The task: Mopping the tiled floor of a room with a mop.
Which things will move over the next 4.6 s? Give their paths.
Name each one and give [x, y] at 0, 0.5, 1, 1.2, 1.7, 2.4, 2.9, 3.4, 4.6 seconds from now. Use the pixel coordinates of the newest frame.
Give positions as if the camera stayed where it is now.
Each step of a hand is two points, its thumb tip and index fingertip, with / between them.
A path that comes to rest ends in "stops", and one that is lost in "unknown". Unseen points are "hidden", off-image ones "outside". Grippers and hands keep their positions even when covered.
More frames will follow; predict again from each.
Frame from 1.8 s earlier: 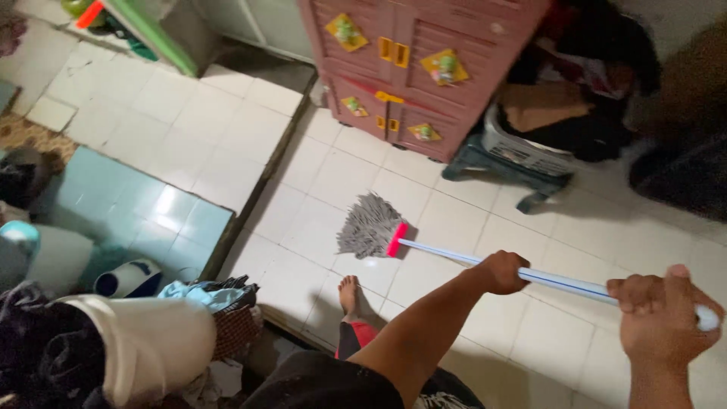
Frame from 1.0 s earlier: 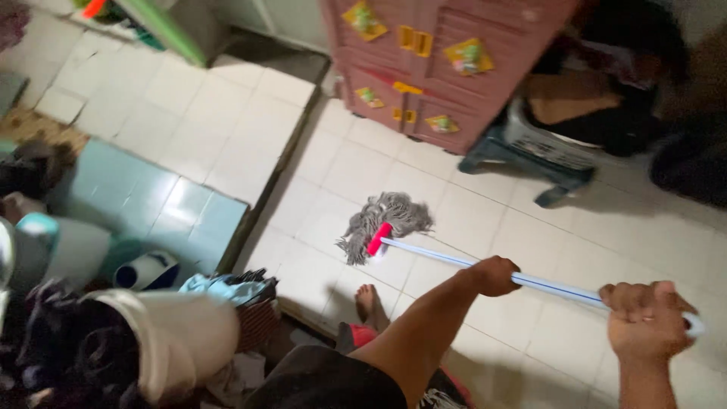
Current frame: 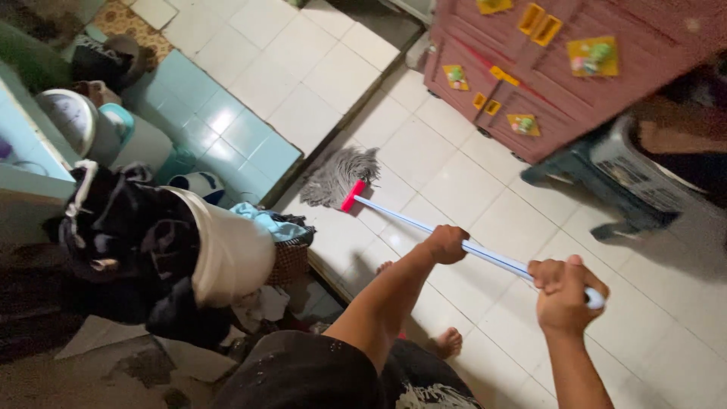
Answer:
string mop with light blue handle: [418, 225] [574, 340] [539, 331] [490, 307] [342, 247] [350, 260] [543, 368] [608, 400] [325, 262]
left hand: [465, 250]/[465, 244] [644, 380]/[635, 371] [609, 370]/[604, 361] [560, 336]/[558, 331] [402, 260]/[403, 255] [401, 269]/[402, 256] [607, 386]/[597, 371] outside [364, 265]/[368, 256]
right hand: [573, 257]/[560, 289] outside outside [718, 378]/outside [448, 274]/[447, 303] [462, 293]/[450, 317] outside outside [410, 296]/[403, 311]

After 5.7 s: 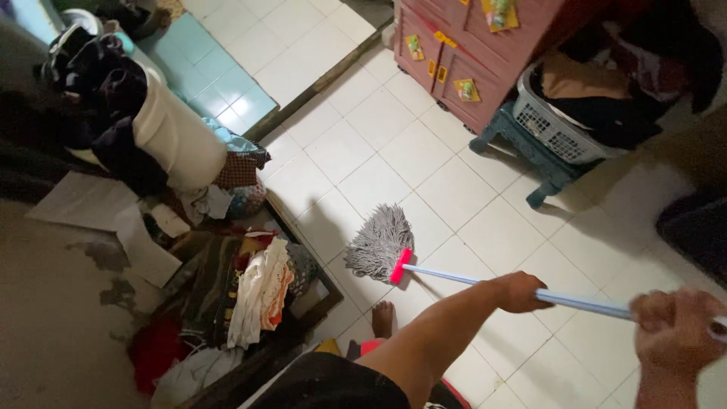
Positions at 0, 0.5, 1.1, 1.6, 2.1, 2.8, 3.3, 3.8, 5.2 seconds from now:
string mop with light blue handle: [466, 279] [347, 267] [410, 267] [603, 289] [671, 288] [511, 255] [593, 245] outside outside
left hand: [552, 309]/[540, 305] [417, 283]/[413, 281] [464, 276]/[462, 278] [652, 312]/[645, 311] outside/[718, 320] [551, 274]/[549, 274] [618, 263]/[613, 261] outside outside
right hand: [673, 288]/[677, 319] [480, 263]/[483, 291] [559, 268]/[561, 303] outside outside [703, 280]/[702, 306] outside outside outside

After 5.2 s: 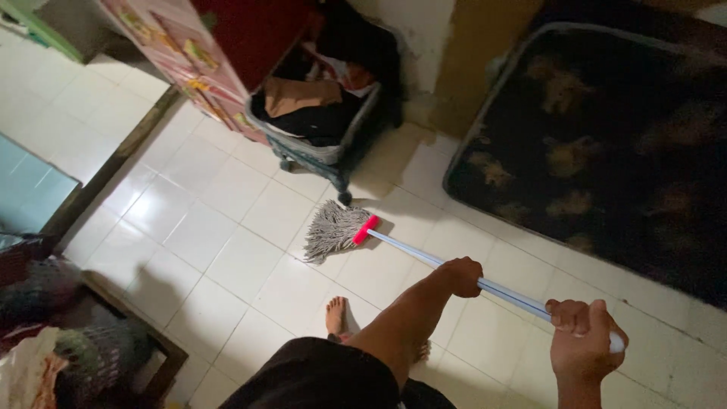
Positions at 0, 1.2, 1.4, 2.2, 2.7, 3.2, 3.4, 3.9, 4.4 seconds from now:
string mop with light blue handle: [428, 258] [434, 217] [416, 191] [397, 107] [399, 102] [385, 235] [380, 277] [373, 272] [379, 203]
left hand: [474, 288]/[473, 285] [457, 275]/[457, 273] [434, 250]/[430, 250] [381, 141]/[385, 144] [393, 155]/[398, 159] [386, 295]/[389, 295] [384, 343]/[384, 339] [373, 332]/[373, 325] [401, 260]/[401, 261]
right hand: [602, 300]/[585, 333] [523, 301]/[498, 312] [485, 251]/[464, 261] [378, 163]/[371, 159] [402, 129]/[384, 133] [415, 339]/[388, 337] outside/[400, 403] [388, 377]/[388, 386] [460, 285]/[447, 287]

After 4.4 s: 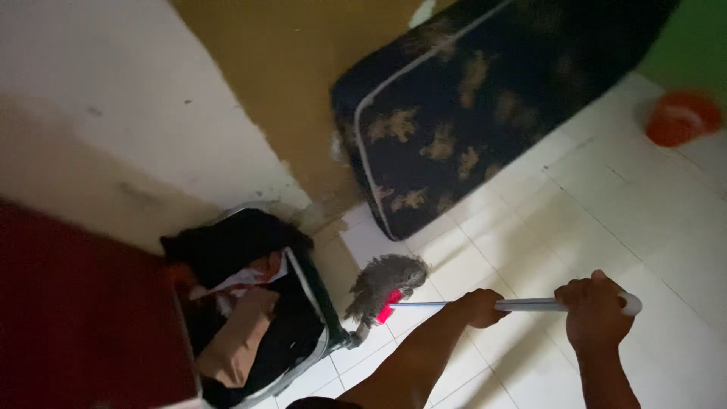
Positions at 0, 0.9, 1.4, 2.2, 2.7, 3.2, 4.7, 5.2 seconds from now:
string mop with light blue handle: [441, 303] [530, 268] [598, 254] [538, 265] [595, 234] [670, 171] [650, 135] [700, 85]
left hand: [508, 315]/[504, 314] [562, 275]/[554, 269] [668, 252]/[650, 252] [593, 246]/[580, 255] [618, 224]/[604, 221] [693, 175]/[684, 178] [665, 135]/[652, 136] outside/[722, 89]
right hand: [597, 282]/[591, 296] [681, 228]/[686, 249] outside [681, 176]/[695, 202] outside outside outside outside

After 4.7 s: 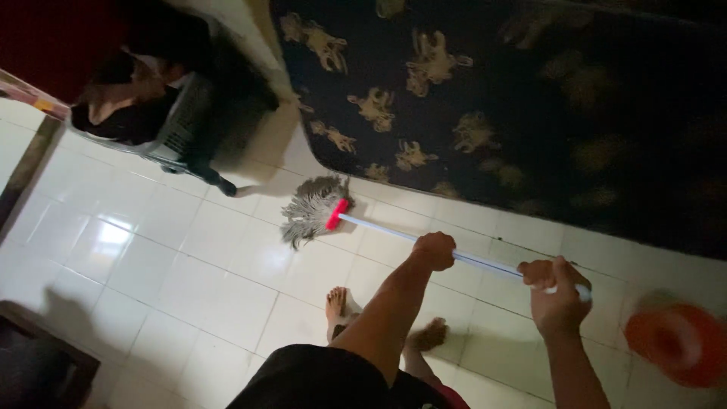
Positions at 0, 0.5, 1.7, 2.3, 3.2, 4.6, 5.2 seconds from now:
string mop with light blue handle: [404, 235] [502, 244] [435, 236] [481, 239] [653, 257] [388, 226] [607, 269]
left hand: [448, 260]/[449, 252] [551, 281]/[546, 279] [484, 260]/[477, 252] [511, 255]/[504, 247] [718, 285]/[698, 282] [421, 238]/[415, 233] [637, 276]/[623, 261]
right hand: [561, 258]/[552, 286] [709, 299]/[684, 332] [593, 264]/[587, 288] [642, 248]/[637, 275] outside [493, 229]/[485, 247] outside

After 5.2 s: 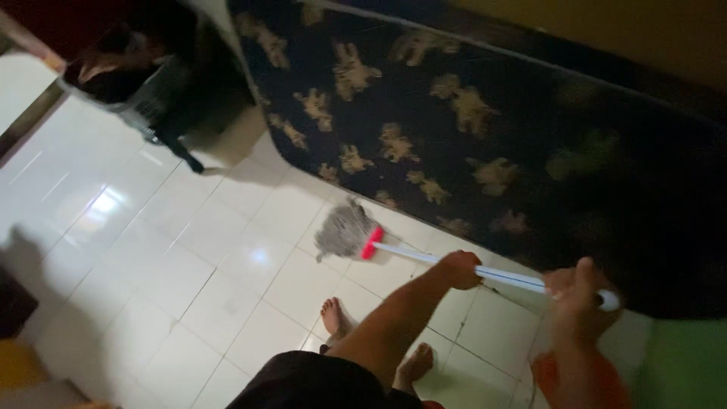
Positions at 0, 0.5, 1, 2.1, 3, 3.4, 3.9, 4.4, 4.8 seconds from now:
string mop with light blue handle: [429, 258] [522, 299] [447, 284] [208, 272] [451, 408] outside outside [258, 364] [199, 338]
left hand: [481, 280]/[478, 267] [575, 329]/[566, 320] [522, 299]/[512, 295] [283, 273]/[279, 266] outside/[505, 407] outside outside [337, 384]/[335, 369] [264, 360]/[259, 346]
right hand: [581, 257]/[567, 283] [666, 297]/[638, 324] [614, 254]/[603, 293] [269, 265]/[267, 289] outside outside outside outside outside

